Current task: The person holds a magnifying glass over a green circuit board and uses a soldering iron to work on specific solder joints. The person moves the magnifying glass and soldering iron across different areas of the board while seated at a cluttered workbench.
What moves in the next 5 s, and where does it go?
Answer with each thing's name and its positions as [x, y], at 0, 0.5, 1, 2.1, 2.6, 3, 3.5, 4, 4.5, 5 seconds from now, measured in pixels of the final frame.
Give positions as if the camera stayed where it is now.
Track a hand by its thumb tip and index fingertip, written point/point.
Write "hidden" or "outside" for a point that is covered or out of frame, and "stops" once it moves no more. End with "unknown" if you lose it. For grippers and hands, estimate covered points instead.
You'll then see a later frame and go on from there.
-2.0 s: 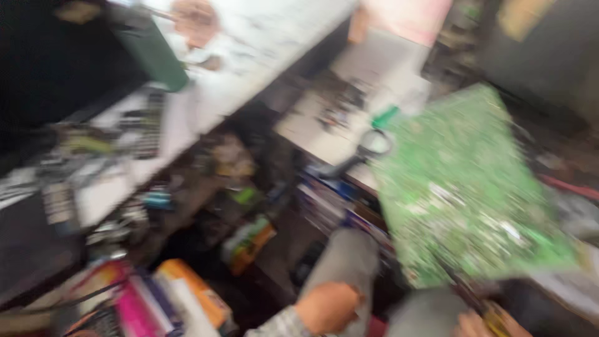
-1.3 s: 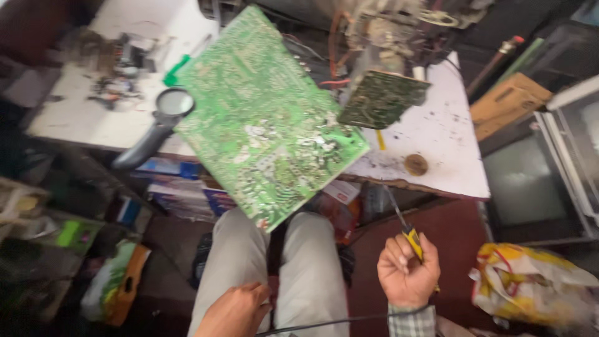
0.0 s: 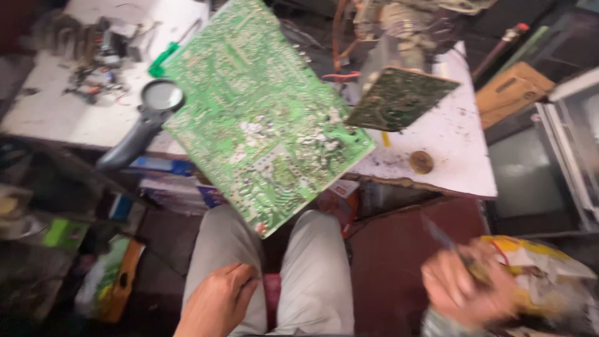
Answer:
black magnifying glass: [150, 116] [150, 116] [153, 122] [215, 213] [240, 219] stops
yellow soldering iron: [471, 264] [430, 245] [392, 227] [332, 215] [312, 213] [304, 212] [290, 217] [284, 219] [309, 210] [307, 209]
left hand: [256, 283]/[255, 275] [242, 274]/[240, 269] [162, 148]/[136, 135] [224, 237]/[231, 218] [240, 243]/[247, 226] stops
right hand: [490, 258]/[472, 252] [421, 258]/[402, 259] [411, 230]/[401, 222] [345, 216]/[340, 210] [319, 219]/[318, 207] [307, 219]/[308, 207] [295, 222]/[295, 207] [290, 223]/[288, 206] [314, 216]/[313, 202] [313, 216]/[312, 201]

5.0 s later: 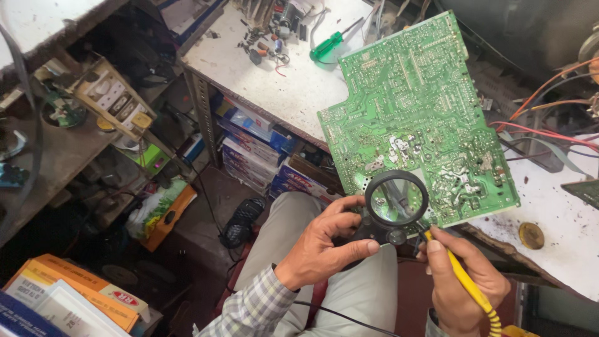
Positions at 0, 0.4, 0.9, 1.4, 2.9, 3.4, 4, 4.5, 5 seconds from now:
black magnifying glass: [383, 224] [450, 227] [431, 227] [407, 237] [435, 237] [423, 239] stops
yellow soldering iron: [430, 236] [501, 247] hidden hidden [526, 294] [497, 288] [467, 275] [463, 268] [461, 268]
left hand: [372, 247]/[374, 233] [425, 254]/[418, 237] [406, 248]/[416, 243] [374, 256]/[386, 250] [431, 264]/[424, 247] [420, 266]/[418, 244] stops
right hand: [435, 245]/[438, 231] [442, 225]/[440, 211] [465, 208]/[456, 194] [471, 219]/[460, 205] [548, 307]/[531, 297] [516, 296]/[505, 290] [472, 290]/[471, 277] [469, 281]/[472, 268] [466, 282]/[470, 267]

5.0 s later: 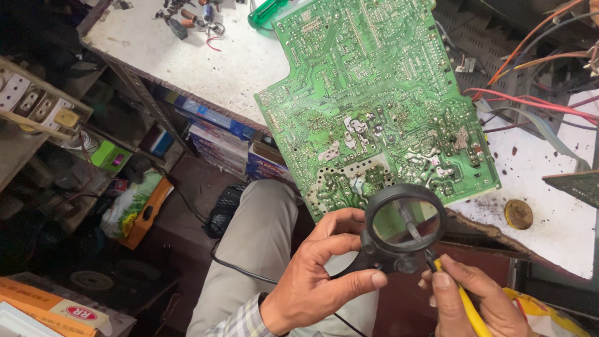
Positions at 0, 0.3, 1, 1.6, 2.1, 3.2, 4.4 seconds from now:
black magnifying glass: [387, 248] [387, 248] [386, 248] [386, 248] [386, 247] [354, 256] [372, 222]
yellow soldering iron: [438, 265] [436, 263] [442, 262] [442, 261] [439, 262] [474, 274] [455, 278]
left hand: [381, 286]/[379, 252] [381, 286]/[380, 252] [378, 285]/[374, 253] [379, 286]/[376, 252] [378, 285]/[377, 251] [355, 288]/[355, 259] [369, 259]/[363, 226]
right hand: [443, 280]/[448, 263] [441, 280]/[445, 263] [445, 279]/[448, 264] [447, 276]/[448, 263] [444, 277]/[448, 262] [491, 283]/[487, 270] [471, 288]/[465, 273]

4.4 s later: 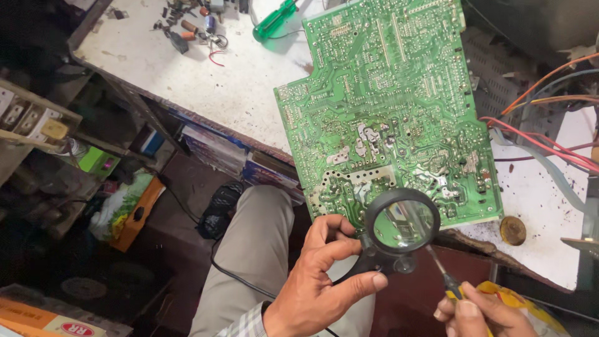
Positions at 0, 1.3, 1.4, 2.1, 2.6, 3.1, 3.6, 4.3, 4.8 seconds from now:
black magnifying glass: [385, 249] [384, 256] [384, 257] [383, 262] [380, 264] [378, 269] [376, 273] stops
yellow soldering iron: [454, 293] [440, 280] [440, 280] [442, 280] [439, 279] [429, 288] [412, 305] [418, 307] [416, 301]
left hand: [382, 289]/[374, 251] [380, 295]/[376, 260] [380, 296]/[376, 261] [376, 300]/[372, 266] [373, 302]/[371, 266] [370, 306]/[367, 269] [365, 309]/[362, 275] [363, 311]/[359, 276] [362, 310]/[356, 277]
right hand: [470, 304]/[463, 288] [444, 295]/[448, 277] [442, 294]/[448, 278] [445, 295]/[451, 278] [444, 295]/[451, 279] [431, 299]/[439, 285] [405, 313]/[418, 294] [416, 311]/[427, 298] [417, 307]/[428, 295]

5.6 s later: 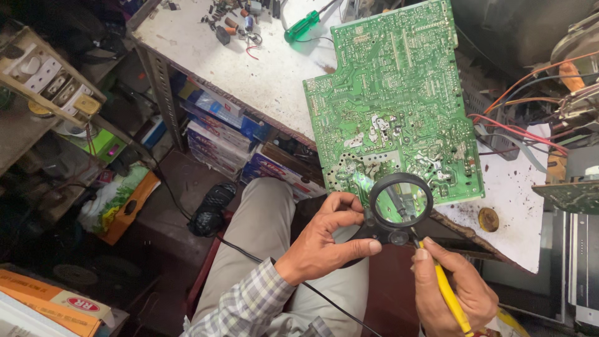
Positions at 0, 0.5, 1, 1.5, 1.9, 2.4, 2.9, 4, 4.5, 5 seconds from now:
right hand: [424, 251]/[431, 240] [425, 248]/[431, 239] [428, 250]/[434, 241] [425, 249]/[430, 240] [425, 249]/[431, 240] [428, 251]/[433, 241] [426, 252]/[431, 243] [430, 255]/[430, 248] [421, 253]/[424, 245] [420, 253]/[421, 247]

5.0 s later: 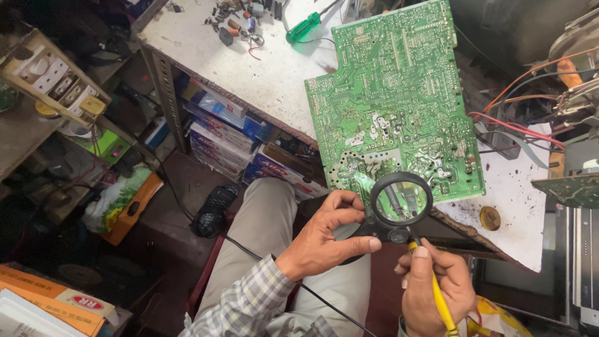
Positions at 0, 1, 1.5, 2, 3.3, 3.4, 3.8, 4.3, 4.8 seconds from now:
yellow soldering iron: [415, 245] [419, 246] [420, 244] [424, 243] [428, 243] [427, 243] stops
right hand: [421, 252]/[422, 247] [420, 255]/[428, 239] [422, 253]/[430, 237] [427, 250]/[435, 237] [433, 248]/[440, 236] [431, 249]/[438, 236] stops

